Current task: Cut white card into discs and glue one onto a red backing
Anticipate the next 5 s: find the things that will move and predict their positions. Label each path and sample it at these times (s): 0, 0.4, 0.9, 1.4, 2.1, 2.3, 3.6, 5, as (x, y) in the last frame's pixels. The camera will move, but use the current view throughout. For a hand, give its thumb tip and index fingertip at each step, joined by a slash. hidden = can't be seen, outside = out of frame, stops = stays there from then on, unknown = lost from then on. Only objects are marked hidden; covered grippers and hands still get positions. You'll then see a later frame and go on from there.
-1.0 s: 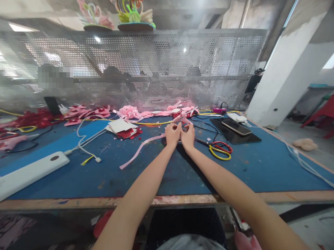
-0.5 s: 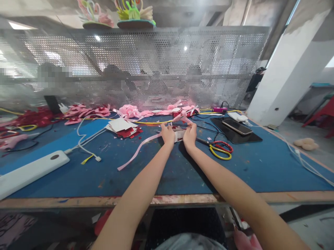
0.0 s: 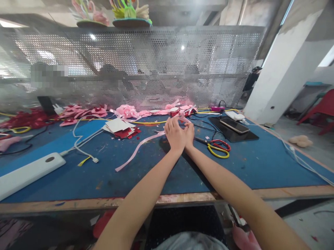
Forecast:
bunch of red and white card scraps: hidden hidden hidden (178, 129) (176, 122) (174, 123) (169, 127) (176, 130)
left hand: (178, 125)/(177, 118) (180, 123)/(177, 127) (174, 125)/(176, 126) (173, 119)/(172, 125) (180, 118)/(179, 115) (176, 118)/(178, 115) (162, 114)/(166, 123) (170, 117)/(173, 127)
right hand: (184, 123)/(186, 122) (183, 123)/(184, 122) (183, 125)/(189, 120) (178, 124)/(178, 123) (174, 126)/(175, 123) (174, 124)/(175, 124) (168, 133)/(171, 135) (172, 128)/(171, 130)

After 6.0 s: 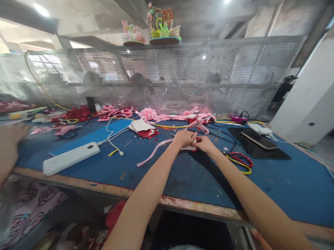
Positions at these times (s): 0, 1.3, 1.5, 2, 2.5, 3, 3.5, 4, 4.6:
bunch of red and white card scraps: (191, 145) (197, 136) (196, 135) (195, 133) (191, 137) (178, 144) (155, 177) (130, 216) hidden
left hand: (198, 134)/(192, 140) (193, 123)/(186, 121) (193, 123)/(189, 130) (155, 140)/(153, 139) (159, 139)/(158, 140) (177, 148)/(177, 148) (159, 130)/(160, 131) (139, 132)/(142, 132) (129, 122)/(133, 123)
right hand: (190, 139)/(189, 140) (192, 133)/(195, 131) (193, 133)/(196, 131) (194, 134)/(198, 131) (190, 137)/(194, 134) (178, 144)/(180, 140) (158, 178)/(157, 171) outside/(115, 247) (148, 130)/(147, 123)

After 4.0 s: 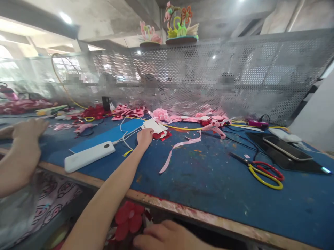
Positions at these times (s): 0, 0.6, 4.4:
left hand: (153, 132)/(155, 132) (144, 122)/(147, 123) (226, 165)/(223, 164)
right hand: outside (162, 131)/(161, 123) unknown

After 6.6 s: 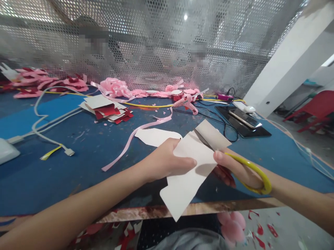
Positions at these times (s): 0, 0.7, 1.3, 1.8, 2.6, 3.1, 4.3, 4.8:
scissors with yellow and red handles: (232, 163) (224, 156) (222, 141) (220, 134) (197, 146) (210, 126) (199, 142) (201, 145)
white card with notched corners: (189, 170) (194, 192) (208, 165) (214, 152) (208, 186) (174, 113) (160, 111) (166, 114)
white card with rounded slotted end: (157, 137) (157, 137) (154, 138) (157, 142) (148, 146) stops
left hand: (195, 164)/(195, 161) (198, 181)/(200, 178) (185, 140)/(183, 142) (163, 152)/(159, 130) (197, 185)/(198, 173) (178, 131)/(173, 129) (164, 118)/(166, 130) (170, 122)/(172, 129)
right hand: (208, 153)/(223, 178) (203, 147)/(223, 170) unknown

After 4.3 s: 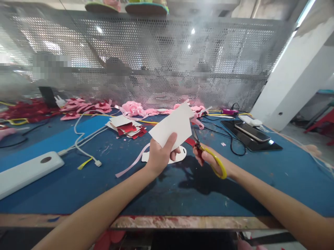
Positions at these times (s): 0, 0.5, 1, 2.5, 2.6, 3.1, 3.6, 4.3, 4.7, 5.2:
scissors with yellow and red handles: (206, 153) (207, 155) (209, 154) (217, 148) (222, 139) (225, 138) (223, 140) (219, 142) (213, 149) (213, 150)
white card with notched corners: (173, 128) (177, 130) (179, 132) (199, 160) (198, 162) (196, 165) stops
white card with rounded slotted end: (167, 156) (167, 156) (167, 156) (167, 156) (167, 156) (170, 154) (175, 149) (180, 127) (183, 132) (183, 131)
left hand: (176, 134)/(178, 143) (181, 137)/(183, 142) (187, 140)/(185, 150) (204, 163)/(197, 175) (204, 168)/(196, 175) (173, 159)/(170, 145) (172, 137)/(173, 135) (175, 131)/(173, 127) (178, 135)/(176, 130) (177, 134)/(175, 131)
right hand: (199, 155)/(201, 159) (203, 158)/(203, 165) (199, 149)/(209, 165) (205, 132)/(209, 153) (221, 122)/(220, 141) (227, 127)/(223, 133) unknown

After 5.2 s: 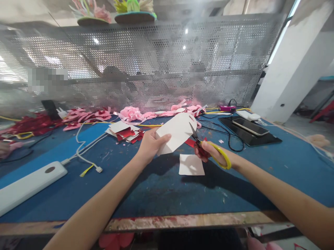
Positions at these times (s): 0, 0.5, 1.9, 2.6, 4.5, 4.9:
white card with rounded slotted end: (176, 133) (176, 133) (179, 137) (182, 139) (184, 149) (187, 150)
left hand: (171, 136)/(170, 133) (172, 136)/(171, 132) (176, 139)/(174, 138) (179, 142)/(176, 138) (183, 149)/(182, 146) (185, 150)/(184, 145)
right hand: (201, 143)/(199, 157) (201, 143)/(199, 157) (196, 140)/(210, 161) (200, 139)/(200, 162) (199, 136)/(198, 164) (201, 134)/(203, 158)

